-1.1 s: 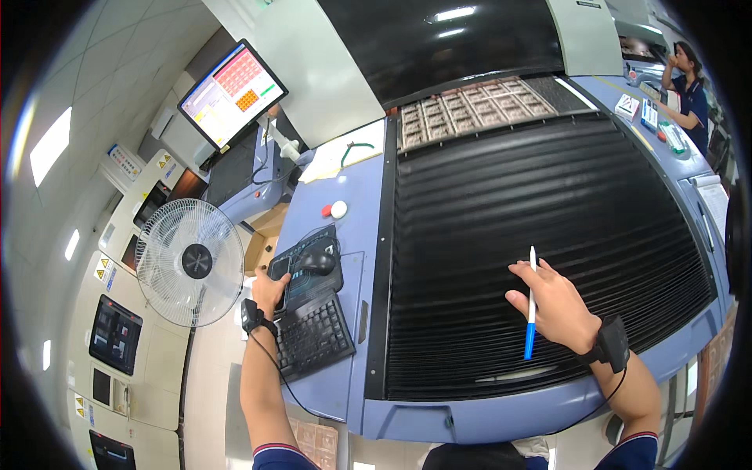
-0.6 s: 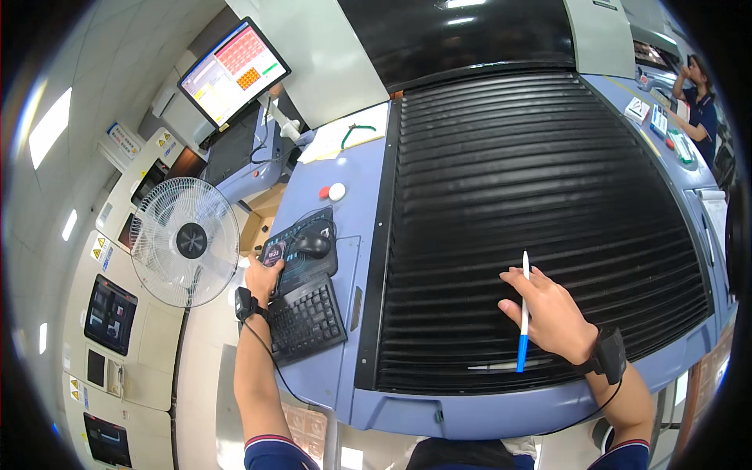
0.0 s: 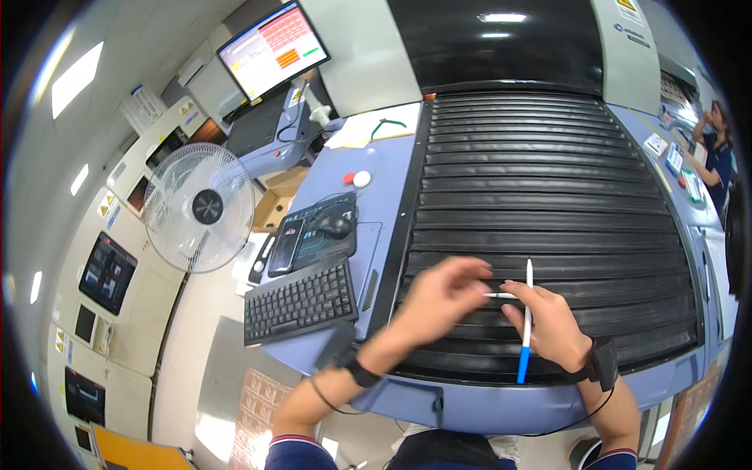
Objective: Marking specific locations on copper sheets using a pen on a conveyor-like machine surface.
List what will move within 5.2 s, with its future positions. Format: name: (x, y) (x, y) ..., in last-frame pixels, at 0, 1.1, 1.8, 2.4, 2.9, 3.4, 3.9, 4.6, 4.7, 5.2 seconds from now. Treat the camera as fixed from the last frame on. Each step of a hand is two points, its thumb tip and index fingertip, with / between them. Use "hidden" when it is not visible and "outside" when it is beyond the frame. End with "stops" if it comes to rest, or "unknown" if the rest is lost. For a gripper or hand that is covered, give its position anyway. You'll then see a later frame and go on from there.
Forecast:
white pen with blue cap: (526, 322) (526, 334) (528, 333) (545, 325) (554, 320) (557, 314) (561, 309) (563, 306) (559, 309) (538, 326)
left hand: (483, 291)/(484, 266) (498, 311)/(498, 296) (498, 307)/(498, 296) (506, 302)/(502, 293) (512, 301)/(505, 293) (513, 296)/(506, 287) (513, 294)/(507, 288) (515, 296)/(509, 289) (511, 298)/(505, 290) (511, 304)/(507, 293)
right hand: (507, 312)/(508, 291) (506, 320)/(504, 302) (508, 318)/(506, 299) (520, 306)/(515, 294) (527, 299)/(524, 288) (531, 295)/(527, 284) (534, 289)/(531, 280) (537, 287)/(533, 278) (531, 289)/(529, 281) (517, 306)/(516, 299)

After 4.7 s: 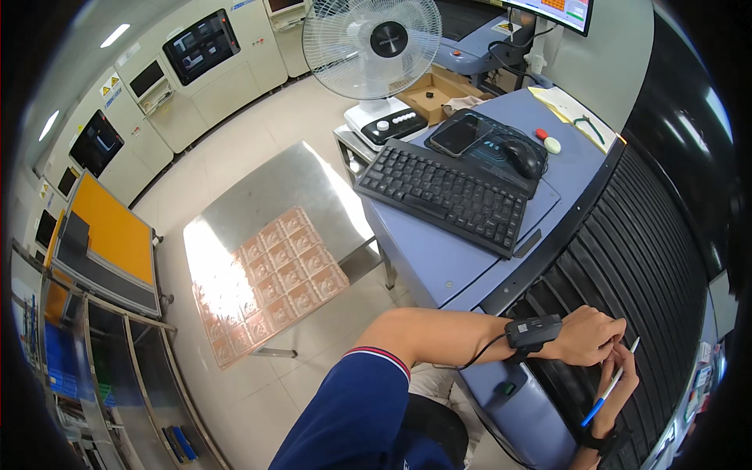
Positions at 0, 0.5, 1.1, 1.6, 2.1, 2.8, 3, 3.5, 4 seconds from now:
white pen with blue cap: (613, 383) (602, 383) (594, 379) (594, 373) (591, 373) (621, 370) (638, 368) (631, 360) outside
copper sheet with grid pattern: hidden hidden hidden hidden hidden (703, 263) (703, 263) (657, 308) (590, 335)
left hand: (607, 347)/(608, 337) (600, 350)/(605, 340) (591, 341)/(596, 331) (589, 338)/(595, 328) (587, 336)/(593, 327) (595, 275)/(592, 268) (590, 265)/(591, 247) (588, 231)/(587, 217) (427, 295)/(440, 289)
right hand: (612, 353)/(614, 345) (603, 356)/(607, 350) (597, 352)/(604, 345) (597, 354)/(603, 346) (595, 355)/(600, 349) (628, 348)/(635, 343) (644, 352)/(656, 341) (624, 349)/(644, 337) (623, 453)/(622, 430)

